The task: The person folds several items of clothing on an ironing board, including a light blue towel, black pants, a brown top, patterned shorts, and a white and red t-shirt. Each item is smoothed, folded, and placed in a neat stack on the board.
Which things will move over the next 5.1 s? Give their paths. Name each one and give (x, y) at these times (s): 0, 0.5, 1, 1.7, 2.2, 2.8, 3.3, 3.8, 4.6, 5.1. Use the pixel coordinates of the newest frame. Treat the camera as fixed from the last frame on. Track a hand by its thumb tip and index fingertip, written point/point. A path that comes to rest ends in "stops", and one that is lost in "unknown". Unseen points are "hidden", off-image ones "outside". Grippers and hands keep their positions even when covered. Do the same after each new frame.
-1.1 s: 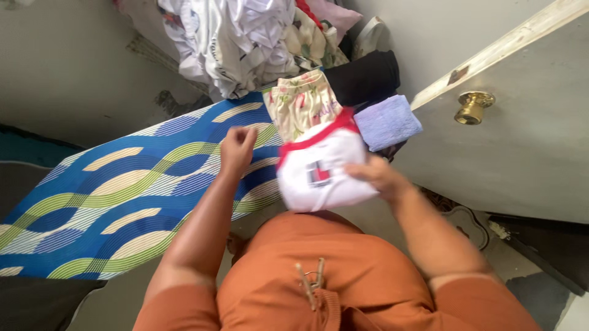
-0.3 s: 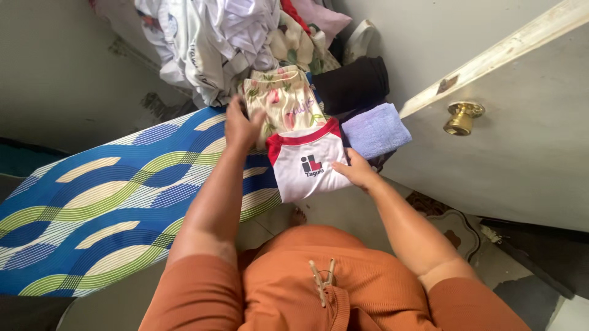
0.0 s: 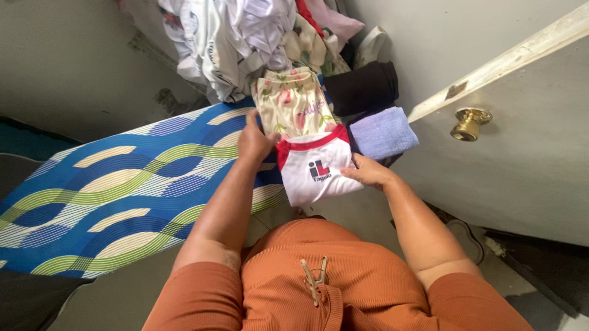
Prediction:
white and red t-shirt: (318, 168) (304, 172) (302, 164) (298, 158) (287, 175) (193, 238) stops
plain white shirt: hidden hidden hidden outside outside (109, 208) (91, 245) (1, 263) (110, 153) (156, 183)
left hand: (279, 137)/(256, 111) (269, 141)/(268, 135) (262, 75)/(252, 66) outside outside (53, 276)/(47, 269) outside outside (12, 263)/(3, 259) (80, 252)/(63, 237)
right hand: (340, 171)/(341, 159) (291, 183)/(289, 155) (294, 182)/(293, 155) (288, 179)/(287, 152) (290, 178)/(289, 151) (228, 168)/(213, 146) (143, 199)/(139, 179) (140, 112)/(133, 111) (260, 189)/(255, 181) (238, 188)/(253, 190)

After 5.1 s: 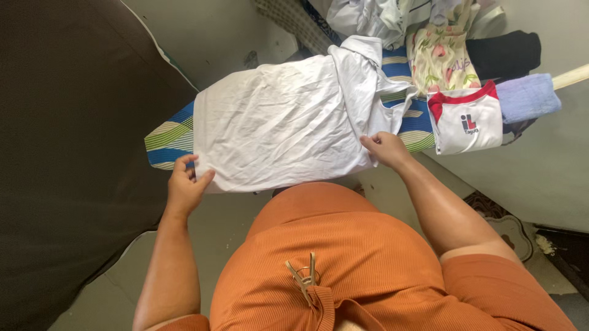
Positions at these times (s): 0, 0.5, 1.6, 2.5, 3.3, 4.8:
plain white shirt: (290, 121) (298, 79) (287, 76) (319, 42) (278, 87) (421, 161)
left hand: (213, 173)/(197, 157) (152, 118)/(148, 109) (206, 175)/(202, 168) (91, 8)/outside outside (111, 105)/(125, 91)
right hand: (360, 141)/(369, 147) (442, 61)/(449, 62) (380, 113)/(374, 80) outside outside outside

